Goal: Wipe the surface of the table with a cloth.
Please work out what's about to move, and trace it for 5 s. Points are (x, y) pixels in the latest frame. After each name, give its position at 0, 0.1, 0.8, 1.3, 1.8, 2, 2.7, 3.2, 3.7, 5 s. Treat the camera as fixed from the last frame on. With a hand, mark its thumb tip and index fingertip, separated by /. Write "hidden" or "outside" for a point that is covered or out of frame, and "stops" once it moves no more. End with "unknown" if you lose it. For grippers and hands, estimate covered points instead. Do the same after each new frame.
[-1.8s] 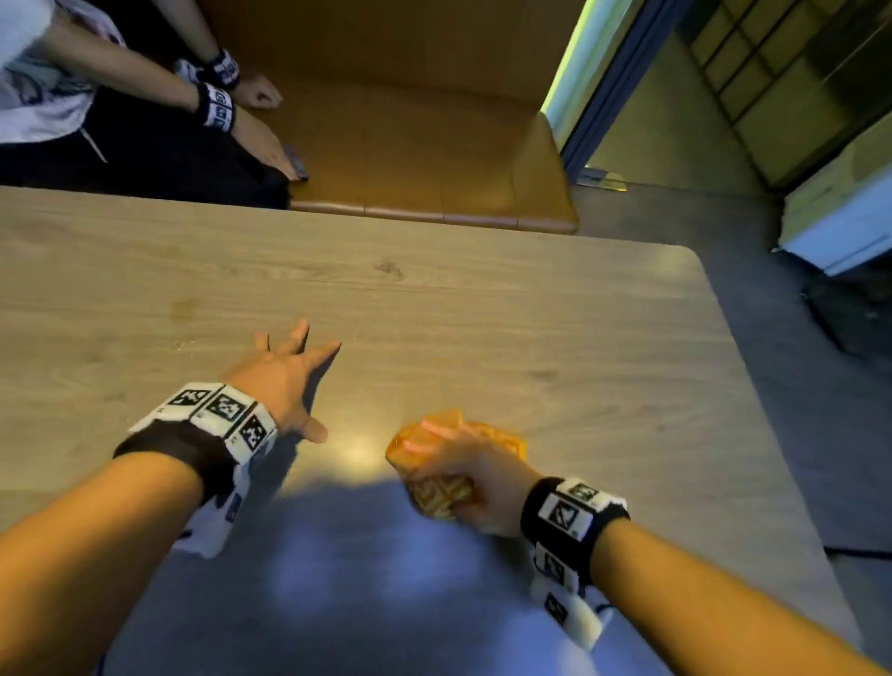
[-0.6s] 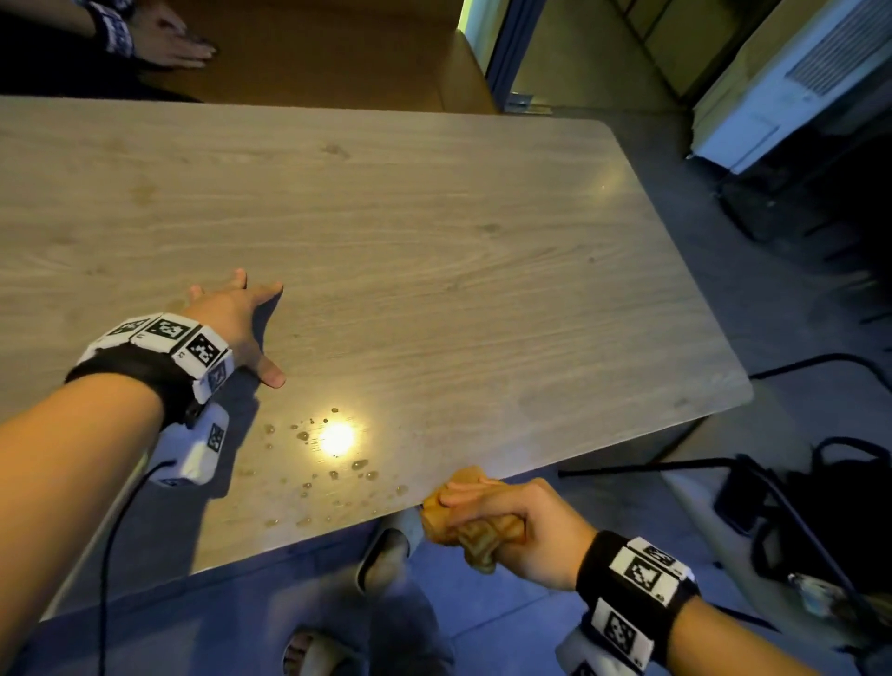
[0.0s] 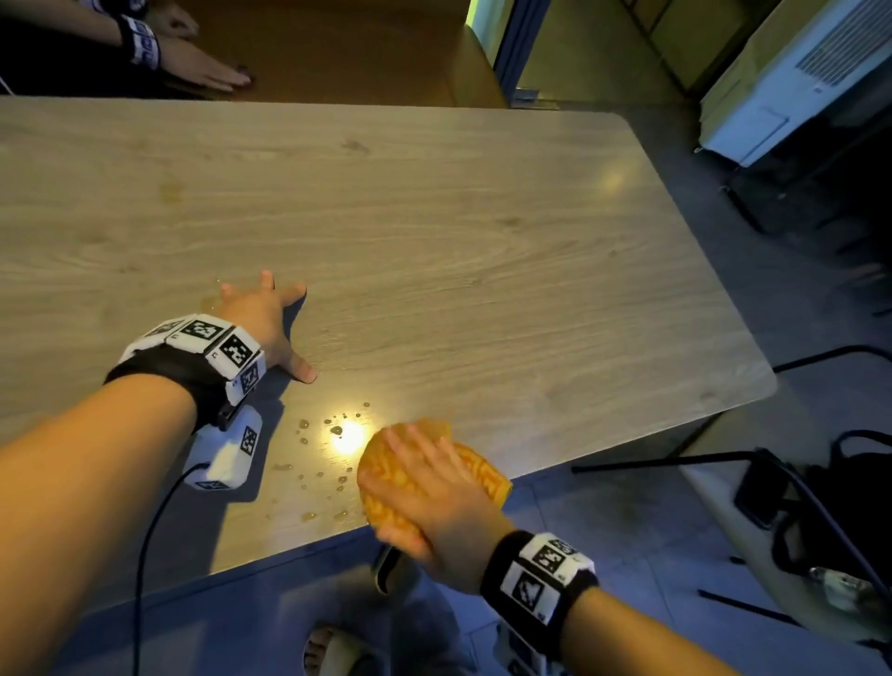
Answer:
orange patterned cloth: (425, 481) (427, 480) (405, 399) (405, 301) (394, 200) (349, 226) (351, 112) (359, 151) (359, 291) (426, 583)
left hand: (309, 381)/(301, 285) (310, 383)/(302, 286) (313, 381)/(302, 285) (312, 383)/(301, 288) (268, 282)/(250, 195) (271, 284)/(251, 202) (267, 281)/(248, 197) (265, 287)/(252, 207) (268, 281)/(243, 220) (241, 443)/(247, 319)
right hand: (385, 527)/(367, 470) (404, 541)/(374, 491) (392, 444)/(361, 398) (382, 326)/(364, 282) (362, 198)/(368, 172) (333, 258)/(303, 225) (342, 137)/(338, 99) (369, 173)/(345, 131) (370, 325)/(339, 297) (436, 609)/(399, 566)

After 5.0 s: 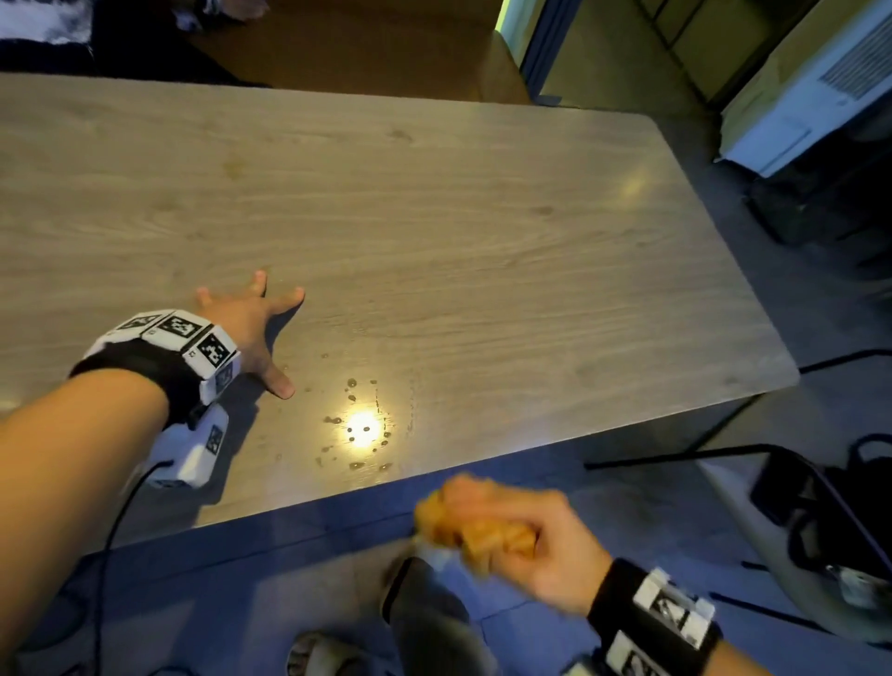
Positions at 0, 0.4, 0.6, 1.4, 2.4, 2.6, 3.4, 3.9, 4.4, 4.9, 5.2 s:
orange patterned cloth: (471, 525) (375, 439) (360, 420) (313, 386) (323, 190) (301, 199) (322, 101) (310, 133) (322, 341) (345, 292) (358, 433)
left hand: (296, 397)/(300, 287) (249, 377)/(244, 283) (222, 375)/(206, 296) (223, 372)/(214, 298) (226, 270)/(209, 199) (226, 270)/(209, 199) (223, 269)/(210, 197) (223, 271)/(211, 200) (228, 282)/(211, 209) (211, 421)/(240, 305) (213, 422)/(239, 304)
right hand: (479, 550)/(446, 509) (338, 482)/(322, 414) (347, 455)/(337, 392) (288, 429)/(257, 382) (317, 210)/(311, 175) (277, 217)/(269, 180) (312, 117)/(321, 90) (315, 149)/(294, 114) (338, 364)/(295, 344) (351, 317)/(320, 280) (348, 471)/(317, 438)

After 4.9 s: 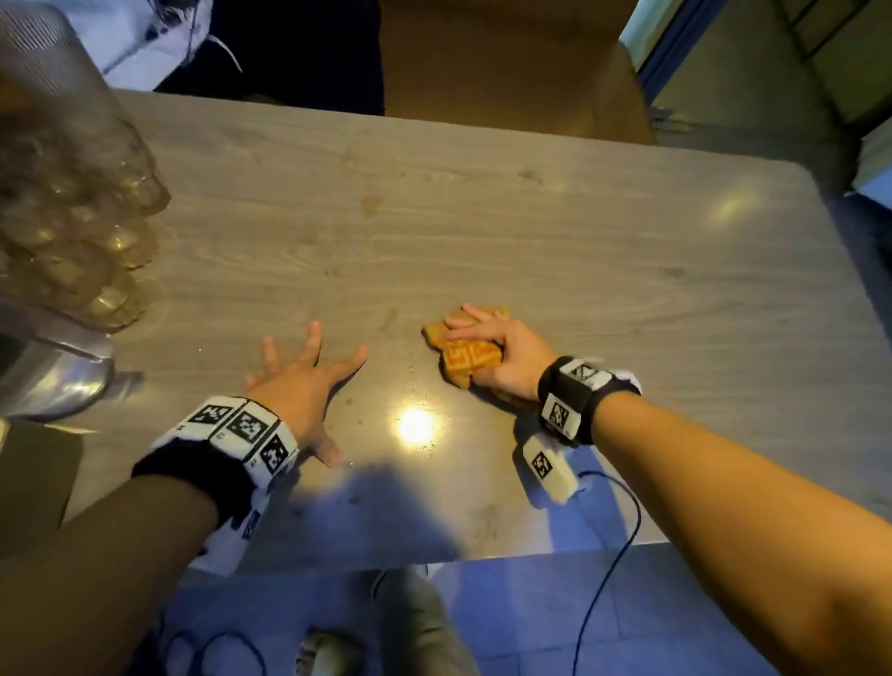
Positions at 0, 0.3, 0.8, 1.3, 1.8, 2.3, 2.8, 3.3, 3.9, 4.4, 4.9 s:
orange patterned cloth: (467, 348) (470, 503) (444, 623) (381, 496) (370, 427) (368, 366) (395, 307) (388, 206) (370, 135) (399, 67) (375, 175)
left hand: (333, 466)/(366, 349) (334, 466)/(365, 346) (335, 462)/(320, 371) (279, 463)/(284, 374) (268, 469)/(281, 387) (287, 383)/(286, 323) (300, 340)/(302, 235) (303, 342)/(302, 233) (304, 343)/(303, 229) (303, 343)/(302, 225) (303, 340)/(304, 220)
right hand: (470, 375)/(443, 333) (457, 541)/(430, 502) (454, 622)/(443, 549) (338, 545)/(371, 451) (335, 463)/(361, 389) (361, 404)/(349, 352) (399, 336)/(367, 300) (391, 222)/(370, 192) (351, 164)/(350, 130) (395, 75)/(408, 77) (406, 183)/(377, 171)

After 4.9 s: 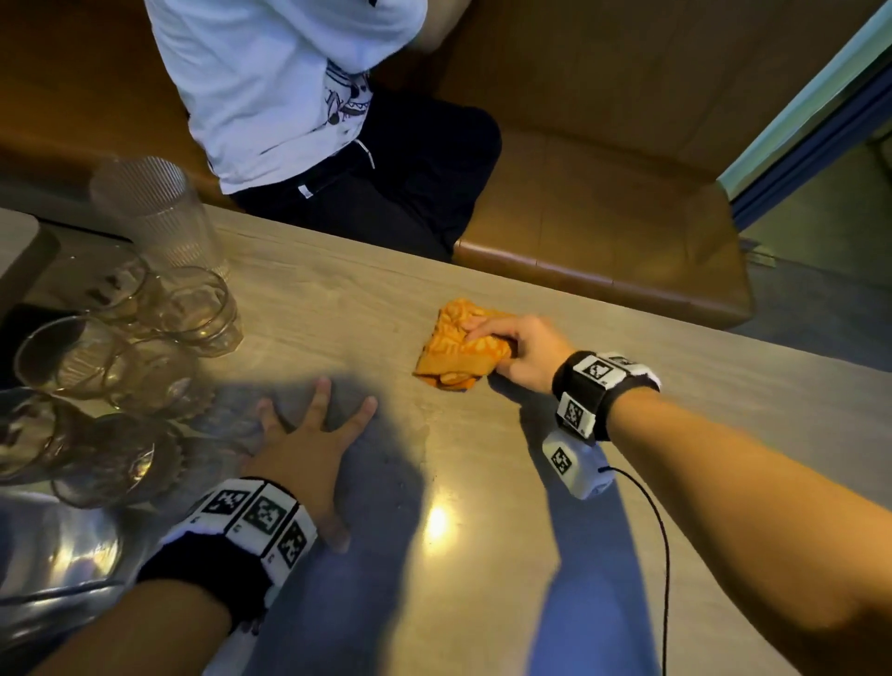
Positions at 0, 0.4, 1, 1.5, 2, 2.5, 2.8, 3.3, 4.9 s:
orange patterned cloth: (461, 346) (454, 402) (443, 551) (470, 557) outside outside outside outside (413, 327)
left hand: (342, 550)/(375, 396) (344, 554)/(375, 398) (340, 563)/(373, 398) outside/(306, 615) outside/(303, 635) outside outside outside/(182, 664) outside/(270, 530)
right hand: (494, 361)/(465, 343) (455, 427)/(438, 359) (447, 572)/(409, 522) (491, 602)/(467, 536) outside outside outside outside (396, 369)/(405, 320)

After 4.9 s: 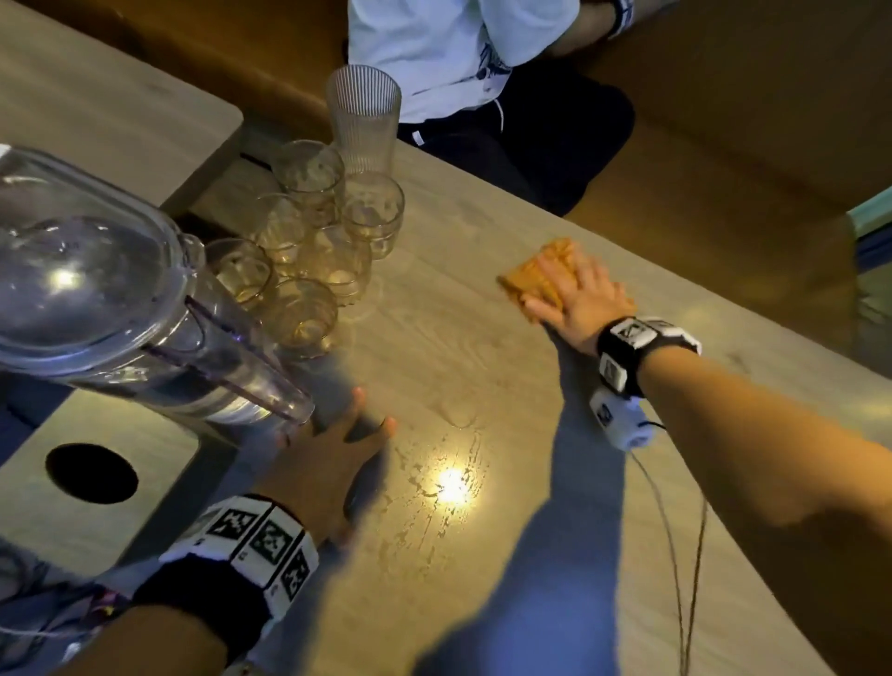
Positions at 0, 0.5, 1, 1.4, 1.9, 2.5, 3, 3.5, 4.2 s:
orange patterned cloth: (544, 275) (564, 232) (578, 226) (488, 343) (478, 475) (375, 661) (410, 553) (333, 516) (292, 579)
left hand: (352, 523)/(391, 415) (366, 527)/(408, 406) (351, 535)/(399, 415) (349, 537)/(395, 417) (283, 652)/(315, 499) (242, 671)/(310, 520) (184, 634)/(216, 532) (140, 530)/(170, 456) (136, 534)/(177, 461)
right hand: (523, 307)/(533, 269) (533, 251)/(558, 220) (590, 246)/(592, 203) (500, 368)/(469, 322) (500, 501)/(472, 446) outside/(338, 630) (393, 597)/(427, 515) (294, 551)/(322, 482) (252, 645)/(249, 571)

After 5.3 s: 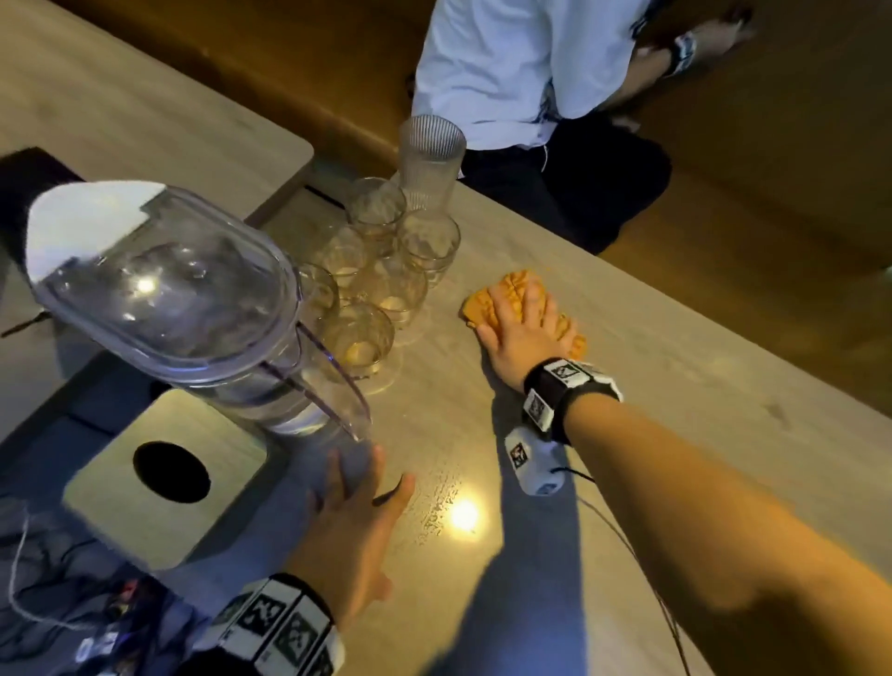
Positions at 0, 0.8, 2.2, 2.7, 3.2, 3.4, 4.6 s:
orange patterned cloth: (516, 314) (521, 230) (350, 650) (403, 520) (408, 488) (392, 471) (358, 510)
left hand: (387, 578)/(409, 471) (388, 582)/(413, 475) outside/(260, 614) outside/(212, 673) (172, 670)/(156, 574) (170, 650)/(163, 562) (156, 635)/(171, 559)
right hand: (478, 323)/(490, 289) (496, 244)/(510, 215) outside/(309, 635) (402, 560)/(385, 494) (404, 533)/(427, 462) (341, 493)/(369, 436) (375, 550)/(362, 494)

